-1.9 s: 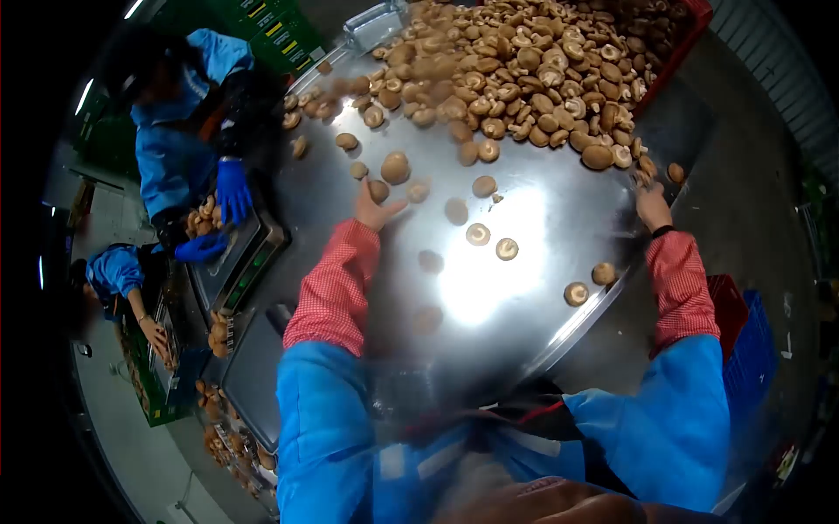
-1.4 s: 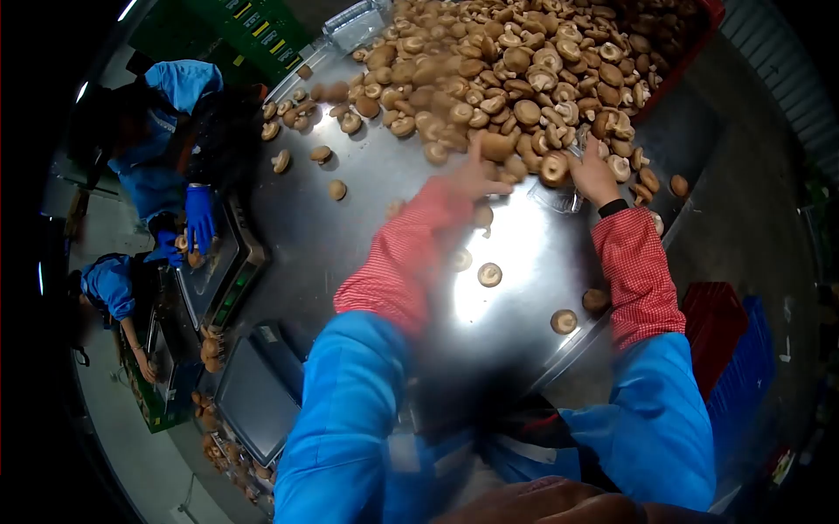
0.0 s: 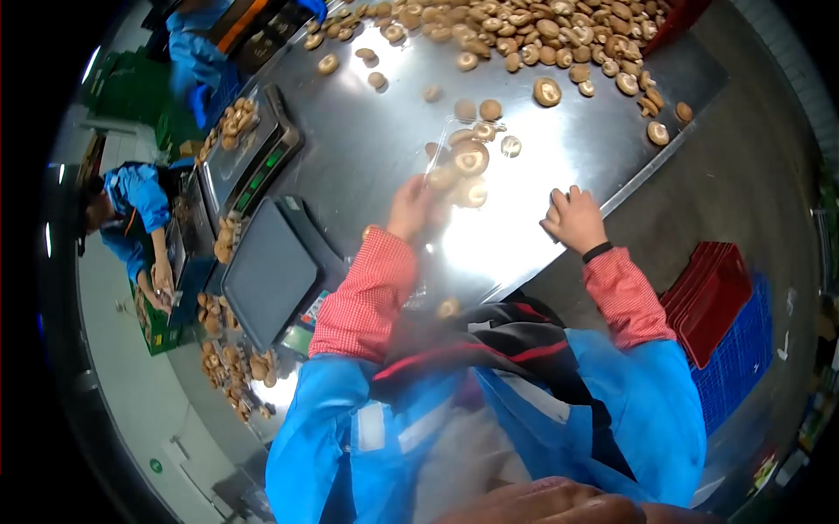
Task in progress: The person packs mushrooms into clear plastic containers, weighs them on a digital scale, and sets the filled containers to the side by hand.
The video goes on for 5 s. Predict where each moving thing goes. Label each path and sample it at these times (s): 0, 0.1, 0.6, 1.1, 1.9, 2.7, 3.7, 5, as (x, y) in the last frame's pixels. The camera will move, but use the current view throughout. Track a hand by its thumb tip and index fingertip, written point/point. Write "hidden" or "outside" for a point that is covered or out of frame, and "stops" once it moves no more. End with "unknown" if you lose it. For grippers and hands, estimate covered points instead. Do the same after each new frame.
clear plastic container: (459, 168) (452, 177) (449, 205) (407, 199) (373, 209) (298, 233) (236, 302) (236, 302)
pale-stemmed mushroom: (554, 216) (544, 220) (487, 176) (445, 170) hidden hidden hidden hidden
large brown mushroom: hidden hidden hidden hidden hidden (426, 208) (259, 289) (265, 236)
left hand: (431, 190)/(433, 179) (426, 196)/(428, 185) (421, 208)/(424, 199) (380, 222)/(385, 213) (363, 223)/(366, 216) (277, 250)/(281, 240) (241, 314)/(244, 305) (265, 302)/(253, 299)
right hand: (552, 218)/(562, 203) (542, 224)/(551, 211) (487, 170)/(500, 136) (447, 157)/(457, 119) (397, 182)/(392, 164) (432, 194)/(436, 175) (262, 287)/(257, 274) (272, 238)/(262, 227)

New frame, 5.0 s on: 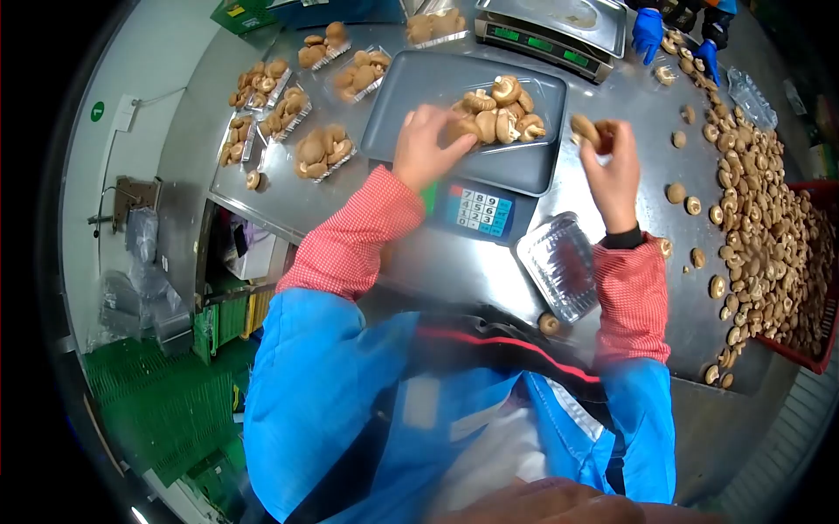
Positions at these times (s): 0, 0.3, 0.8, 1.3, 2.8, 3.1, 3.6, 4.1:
clear plastic container: (496, 118) (496, 118) (477, 103) (449, 67) outside hidden hidden hidden
clear plastic container: hidden hidden hidden hidden (628, 283) (674, 333) (718, 295) (718, 275)
large brown mushroom: (586, 131) (518, 94) (506, 98) (489, 62) hidden hidden hidden hidden
left hand: (469, 141)/(457, 119) (467, 137)/(455, 110) (442, 145)/(431, 140) (407, 94)/(405, 92) (647, 270)/(654, 256) (681, 250)/(695, 209) (708, 236)/(729, 195) (728, 279)/(740, 248)
right hand: (587, 141)/(599, 127) (521, 128)/(526, 110) (521, 124)/(518, 96) (545, 297)/(550, 285) (657, 316)/(692, 299) (697, 345)/(700, 336) (745, 299)/(744, 309) (741, 287)/(743, 286)

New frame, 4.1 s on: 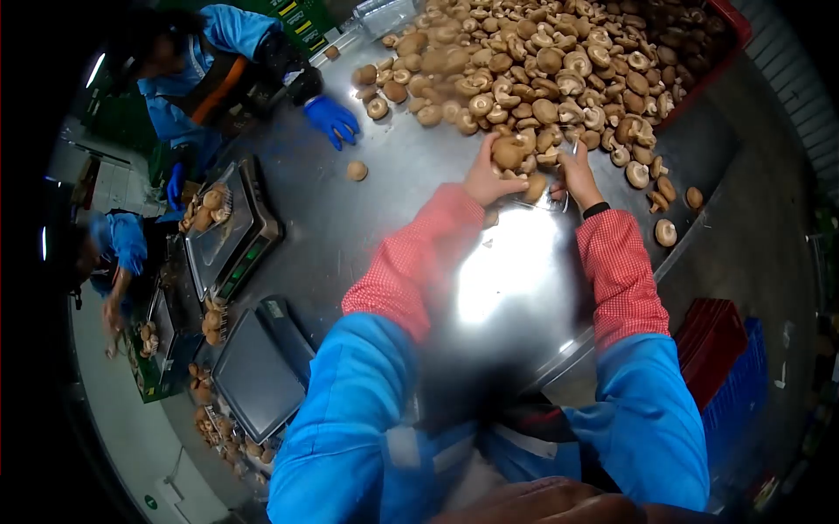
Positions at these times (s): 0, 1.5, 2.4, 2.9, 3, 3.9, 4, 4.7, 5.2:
clear plastic container: (540, 173) (452, 318) (441, 336) (383, 336) (344, 338) (265, 385) (265, 385) (256, 400) (192, 390)
large brown mushroom: hidden (566, 339) (469, 322) (425, 299) (370, 297) (273, 370) (273, 370) (275, 376) (189, 367)
small brown mushroom: hidden (479, 229) (479, 229) (479, 229) (479, 229) (402, 300) (404, 299) (407, 299) (436, 275)
left hand: (527, 186)/(504, 137) (406, 338)/(412, 324) (385, 348)/(390, 339) (331, 347)/(337, 335) (293, 355)/(298, 342) (234, 416)/(237, 408) (243, 421)/(246, 412) (256, 417)/(254, 416) (206, 404)/(206, 405)
right hand: (560, 155)/(569, 142) (507, 328)/(523, 301) (475, 348)/(471, 323) (495, 266)/(503, 242) (493, 234)/(509, 211) (377, 326)/(396, 308) (377, 328)/(395, 308) (375, 344)/(365, 330) (366, 435)/(366, 432)

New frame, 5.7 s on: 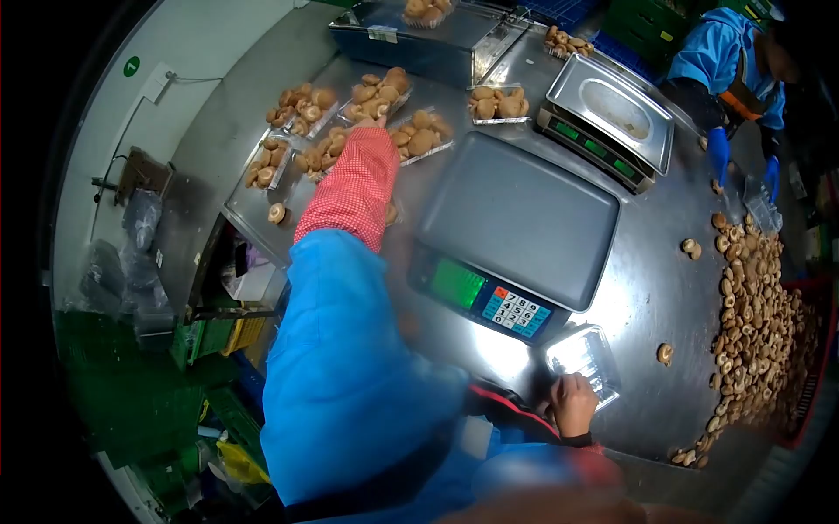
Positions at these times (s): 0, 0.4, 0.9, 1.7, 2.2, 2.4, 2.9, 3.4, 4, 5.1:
clear plastic container: hidden hidden (594, 385) (680, 442) (707, 440) (716, 428) (716, 427) (710, 415) (710, 408) (652, 388)
left hand: (385, 121)/(371, 136) (392, 137)/(378, 142) (577, 232)/(572, 250) (699, 388)/(703, 367) (715, 381)/(722, 350) (714, 386)/(733, 352) (732, 413)/(740, 374) (715, 399)/(736, 368) (706, 423)/(732, 403) (670, 363)/(674, 339)
right hand: (560, 380)/(564, 386) (561, 385)/(565, 388) (620, 398)/(624, 403) (697, 448)/(702, 439) (726, 445)/(727, 446) (728, 436)/(730, 437) (724, 434)/(730, 435) (727, 417)/(730, 410) (713, 405)/(710, 396) (682, 391)/(674, 381)

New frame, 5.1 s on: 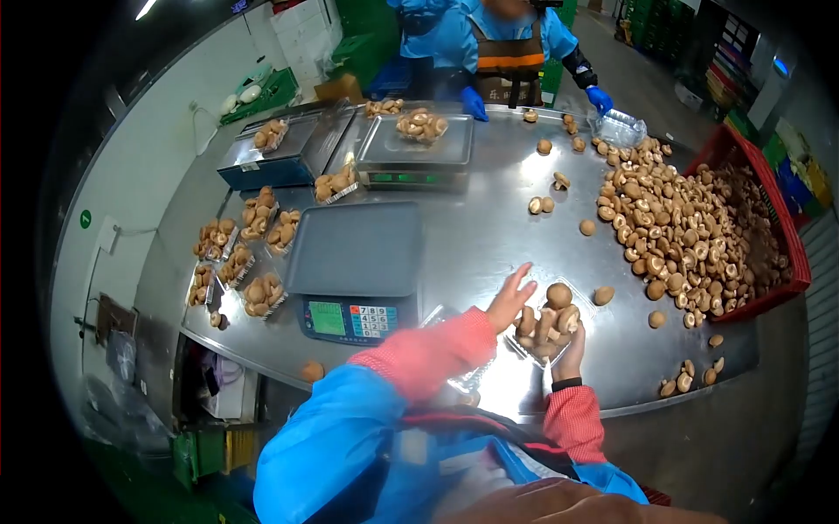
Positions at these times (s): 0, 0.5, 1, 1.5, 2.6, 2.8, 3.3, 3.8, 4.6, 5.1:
clear plastic container: (544, 333) (500, 281) (379, 235) (373, 236) (373, 236) (373, 236) (373, 236) (373, 236) (370, 236) (342, 239)
left hand: (535, 299)/(533, 278) (458, 284)/(461, 277) (345, 224)/(348, 227) (330, 226)/(329, 214) (345, 248)/(345, 236) (337, 243)/(339, 235) (354, 255)/(338, 230) (313, 247)/(313, 237) (354, 263)/(347, 263) (330, 257)/(326, 254)
right hand: (580, 319)/(563, 315) (537, 287)/(519, 276) (495, 302)/(489, 299) (490, 305)/(485, 304) (490, 316)/(484, 315) (491, 316)/(484, 316) (490, 314)/(484, 314) (446, 364)/(452, 356) (457, 381)/(462, 384) (462, 382)/(465, 381)

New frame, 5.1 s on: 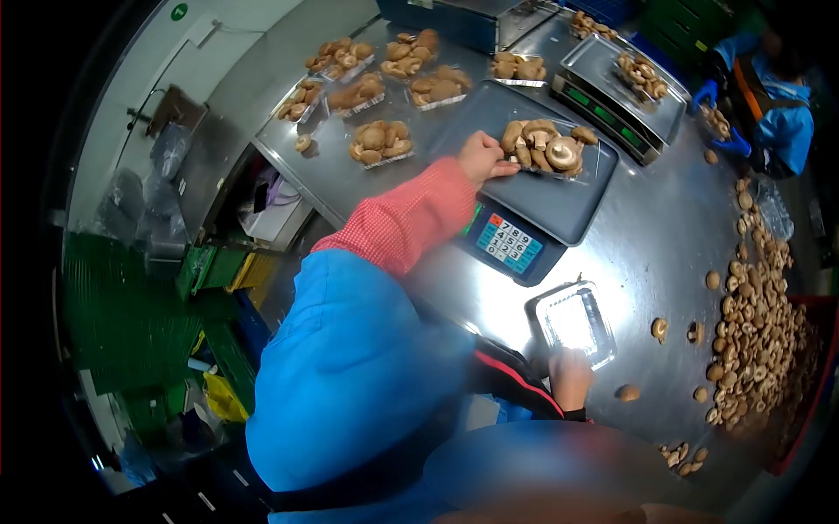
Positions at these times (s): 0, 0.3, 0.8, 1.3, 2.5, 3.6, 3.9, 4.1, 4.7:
clear plastic container: (548, 149) (447, 99) (304, 137) (320, 146) (428, 211) hidden hidden hidden hidden
clear plastic container: hidden hidden hidden hidden (628, 393) (713, 384) (705, 400) (696, 404) (669, 386)
left hand: (503, 150)/(499, 143) (414, 127)/(407, 123) (315, 161)/(304, 169) (341, 178)/(333, 183) (643, 363)/(658, 365) (706, 380)/(728, 353) (691, 413)/(724, 395) (681, 419)/(712, 405) (663, 362)/(666, 357)
right hand: (557, 356)/(563, 359) (558, 355)/(563, 359) (559, 355)/(563, 357) (559, 358)/(563, 358) (643, 398)/(656, 379) (727, 390)/(731, 394) (711, 410)/(710, 403) (696, 415)/(700, 405) (681, 405)/(684, 392)

